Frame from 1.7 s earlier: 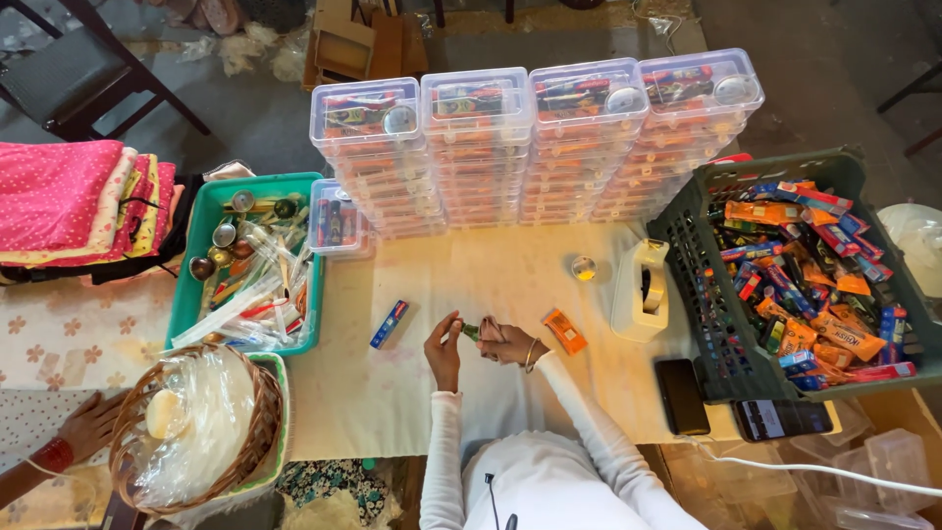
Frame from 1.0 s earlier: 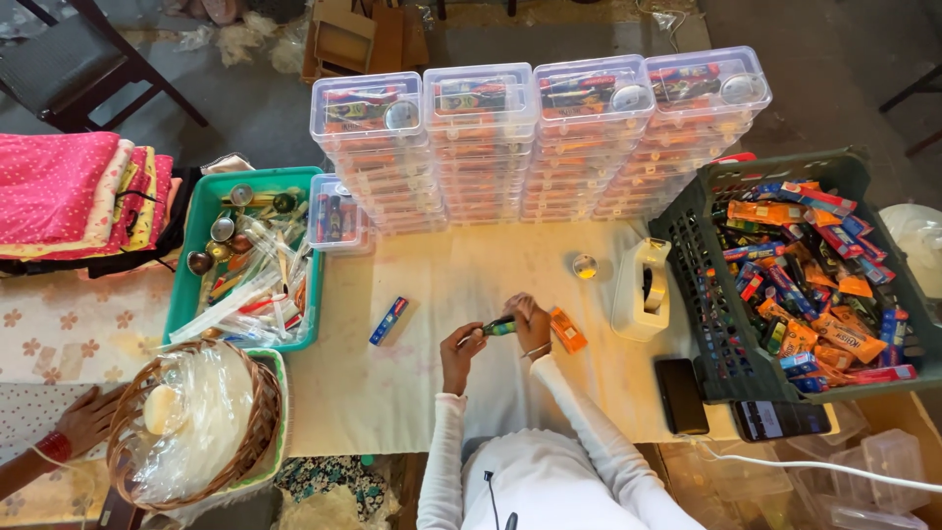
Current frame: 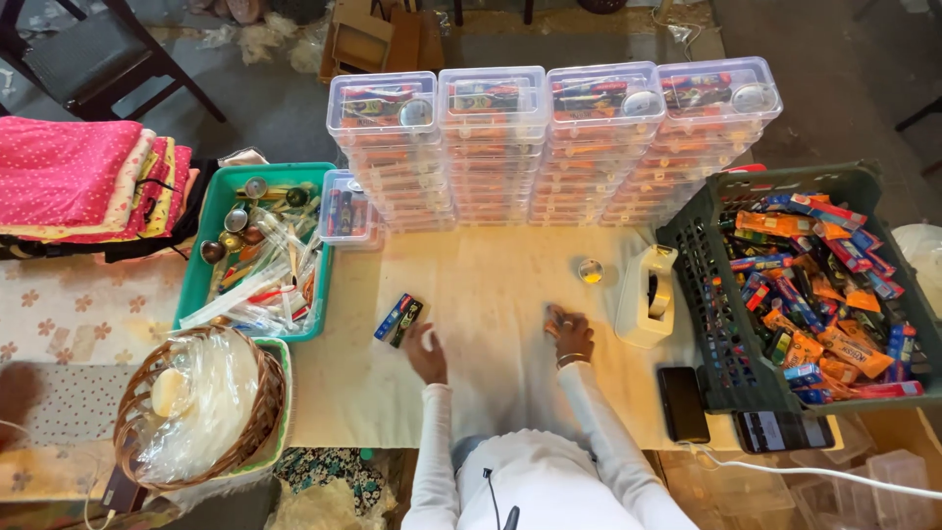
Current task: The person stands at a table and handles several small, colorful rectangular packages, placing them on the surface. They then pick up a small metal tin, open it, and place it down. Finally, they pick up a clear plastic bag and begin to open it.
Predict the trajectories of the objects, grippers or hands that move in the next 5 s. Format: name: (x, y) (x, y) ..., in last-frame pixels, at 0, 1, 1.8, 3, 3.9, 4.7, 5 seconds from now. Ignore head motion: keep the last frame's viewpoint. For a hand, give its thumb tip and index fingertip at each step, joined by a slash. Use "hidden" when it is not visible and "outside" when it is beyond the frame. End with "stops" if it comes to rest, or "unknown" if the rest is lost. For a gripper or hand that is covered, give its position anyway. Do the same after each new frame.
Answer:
orange sachet: (556, 319) (512, 334) hidden (506, 336) (501, 328) (500, 327) (502, 338)
small brownish wiping cloth: (553, 317) hidden hidden (526, 325) (533, 304) (491, 338) (500, 333)
left hand: (433, 331)/(428, 324) (491, 327)/(516, 313) (498, 336)/(529, 333) (476, 329)/(504, 321) (480, 320)/(503, 312) (467, 329)/(496, 317) (483, 328)/(513, 326)
right hand: (559, 332)/(570, 316) (504, 328)/(503, 302) (521, 357)/(520, 342) (524, 314)/(509, 320) (532, 313)/(531, 299) (498, 359)/(490, 339) (509, 340)/(506, 323)

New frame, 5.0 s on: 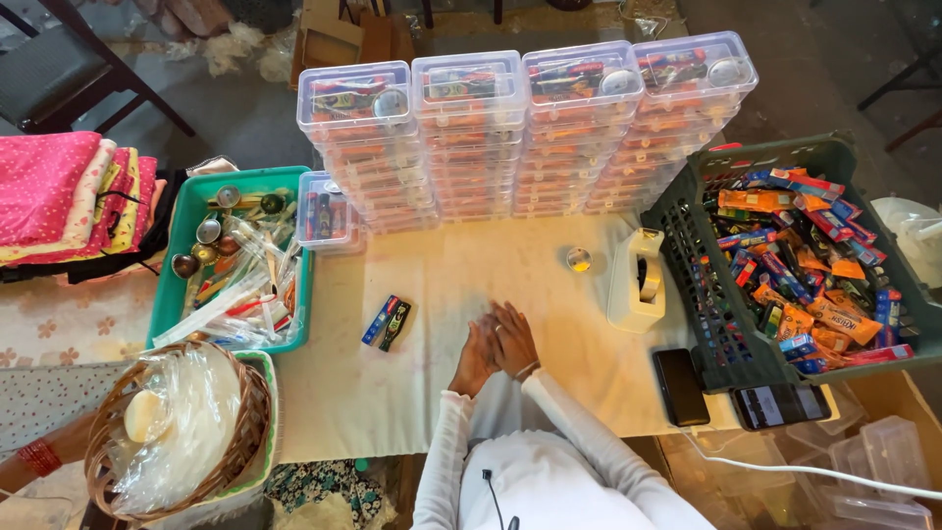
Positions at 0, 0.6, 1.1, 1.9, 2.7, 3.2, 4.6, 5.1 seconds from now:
orange sachet: (484, 332) (489, 351) stops
small brownish wiping cloth: (481, 327) (495, 319) (487, 321) (488, 313) hidden hidden (492, 309) (495, 315)

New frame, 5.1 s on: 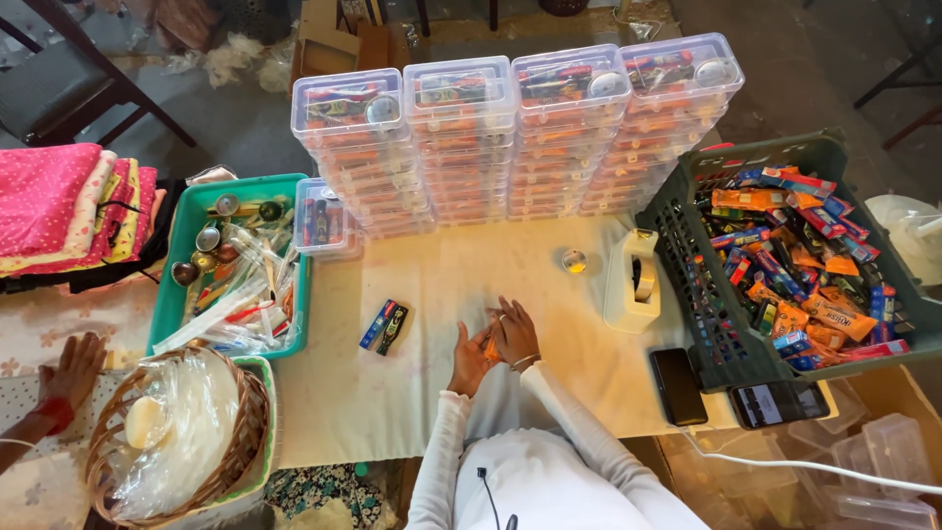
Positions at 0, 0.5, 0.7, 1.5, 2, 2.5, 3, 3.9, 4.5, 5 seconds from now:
orange sachet: (490, 347) (488, 347) (497, 323) (496, 346) (495, 359) (508, 334) (502, 334) (489, 332) (486, 329) (483, 326)
small brownish wiping cloth: (495, 317) (491, 314) (493, 315) (502, 319) (507, 321) hidden hidden (517, 299) (493, 320) (513, 326)
left hand: (462, 322)/(502, 325) (457, 325)/(499, 326) (455, 321)/(493, 317) (469, 320)/(494, 322) (493, 338)/(501, 341) (504, 336)/(502, 326) (492, 327)/(493, 307) (457, 323)/(495, 313) (484, 323)/(489, 301) (480, 328)/(473, 310)
right hand: (495, 322)/(490, 314) (489, 323)/(484, 310) (481, 344)/(476, 330) (481, 335)/(483, 323) (499, 316)/(503, 316) (524, 312)/(497, 320) (494, 320)/(481, 319) (523, 301)/(523, 293) (490, 333)/(504, 304) (500, 331)/(514, 335)

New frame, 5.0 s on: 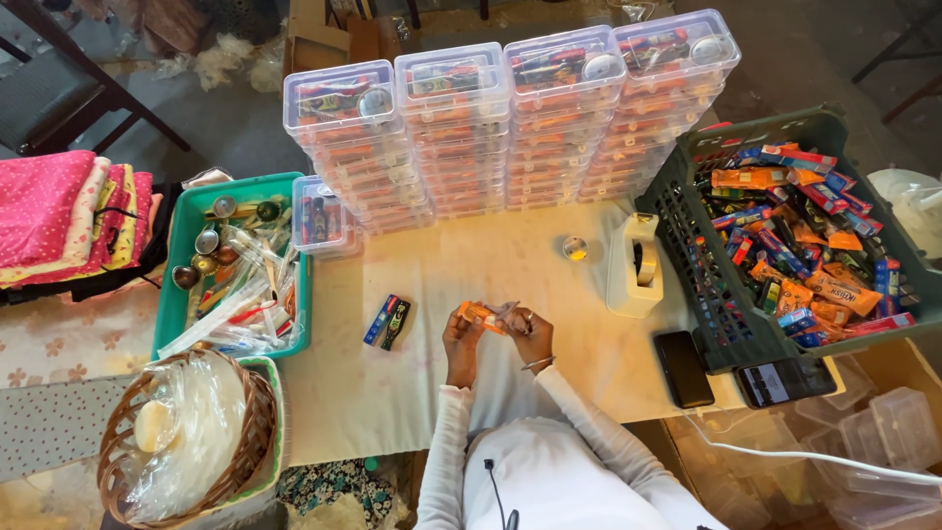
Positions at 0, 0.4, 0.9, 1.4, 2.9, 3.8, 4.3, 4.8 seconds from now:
orange sachet: (480, 317) (481, 318) (491, 317) (473, 316) (475, 337) hidden hidden (497, 323)
small brownish wiping cloth: (511, 315) (515, 299) (513, 307) (519, 303) (499, 322) (486, 313) hidden hidden
left hand: (477, 318)/(470, 300) (474, 323)/(465, 314) (479, 326)/(469, 319) (468, 318)/(461, 297) (450, 312)/(496, 321) (470, 318)/(500, 314) (463, 318)/(502, 319) (455, 316)/(491, 314)
right hand: (498, 321)/(512, 325) (511, 312)/(509, 302) (511, 317)/(512, 313) (515, 318)/(516, 317) (504, 322)/(499, 301) (503, 313)/(497, 292) (490, 321)/(486, 309) (475, 340)/(472, 324)

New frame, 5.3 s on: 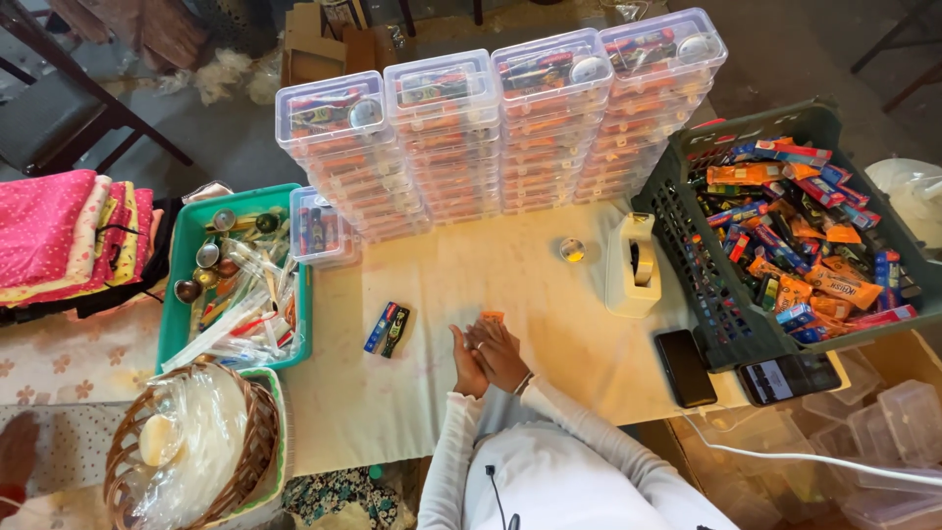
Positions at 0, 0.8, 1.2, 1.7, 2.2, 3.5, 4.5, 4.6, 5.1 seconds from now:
orange sachet: (489, 327) (491, 347) (503, 325) (500, 336) (498, 346) (414, 336) stops
small round metal tin: (571, 250) (571, 250) (571, 250) (571, 250) (571, 250) (508, 333) (500, 337) (497, 333) (484, 312)
small brownish wiping cloth: hidden hidden hidden hidden hidden (513, 312) (499, 321) (492, 322) (503, 303)
left hand: (447, 327)/(488, 316) (454, 325)/(500, 322) (468, 323)/(500, 314) (504, 335)/(501, 360) (480, 335)/(488, 339) (502, 329)/(513, 326) (486, 328)/(501, 327) (481, 328)/(495, 323) (484, 311)/(489, 301)
right hand: (475, 353)/(467, 338) (495, 329)/(486, 312) (484, 347)/(476, 332) (487, 348)/(493, 345) (516, 330)/(518, 339) (519, 315)/(513, 307) (506, 329)/(510, 331) (502, 337)/(499, 333) (495, 330)/(494, 303)

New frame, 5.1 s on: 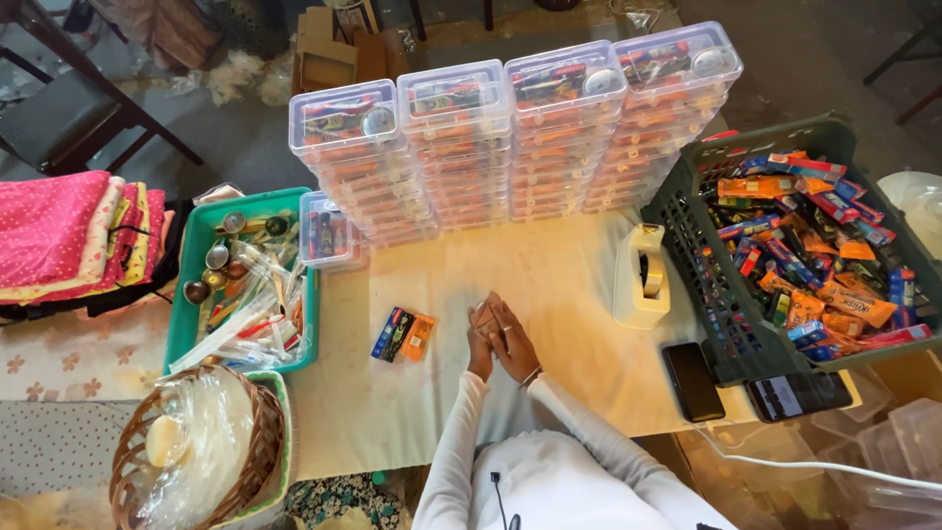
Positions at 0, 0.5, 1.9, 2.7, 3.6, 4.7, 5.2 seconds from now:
small round metal tin: (483, 311) (515, 302) (494, 316) (499, 305) hidden hidden hidden
small brownish wiping cloth: (502, 303) (516, 281) (499, 295) (500, 286) (496, 297) (505, 304) (522, 283)
left hand: (483, 310)/(489, 300) (521, 308)/(512, 289) (497, 318)/(492, 305) (495, 313)/(480, 290) (496, 311)/(505, 299) (572, 343)/(575, 334) (551, 341)/(548, 325)
right hand: (493, 329)/(493, 302) (527, 279)/(512, 280) (502, 295)/(491, 290) (511, 286)/(496, 290) (496, 309)/(489, 295) (506, 307)/(508, 298) (518, 275)/(525, 271)

